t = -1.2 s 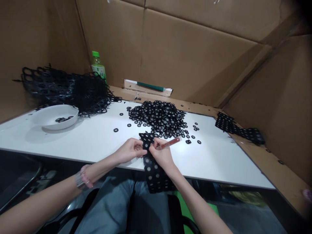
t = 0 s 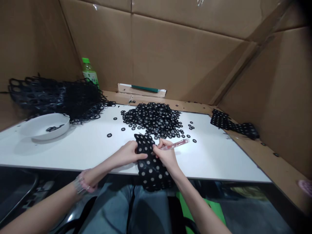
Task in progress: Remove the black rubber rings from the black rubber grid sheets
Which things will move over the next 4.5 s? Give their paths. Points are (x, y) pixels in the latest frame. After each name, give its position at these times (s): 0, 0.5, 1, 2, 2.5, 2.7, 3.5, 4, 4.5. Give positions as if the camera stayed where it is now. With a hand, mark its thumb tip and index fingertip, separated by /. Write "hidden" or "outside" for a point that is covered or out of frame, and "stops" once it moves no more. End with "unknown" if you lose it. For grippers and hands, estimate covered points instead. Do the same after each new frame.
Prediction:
black perforated rubber sheet: (151, 166) (150, 165) (149, 164) (144, 160) (142, 160) (142, 159) (138, 157) (154, 178) (142, 167)
pink pen-shaped pick tool: (173, 145) (171, 145) (170, 146) (170, 144) (167, 143) (165, 145) (172, 189) (194, 150) (168, 132)
left hand: (147, 155)/(136, 153) (147, 154)/(134, 153) (146, 154)/(136, 154) (144, 151)/(144, 146) (145, 151)/(146, 143) (145, 151)/(146, 142) (139, 154)/(135, 145) (119, 139)/(135, 151) (139, 151)/(134, 154)
right hand: (153, 145)/(161, 150) (152, 147)/(159, 151) (152, 149)/(158, 153) (152, 144)/(158, 149) (150, 146)/(156, 150) (149, 146)/(155, 151) (152, 168)/(161, 171) (162, 153)/(171, 150) (157, 118)/(151, 122)

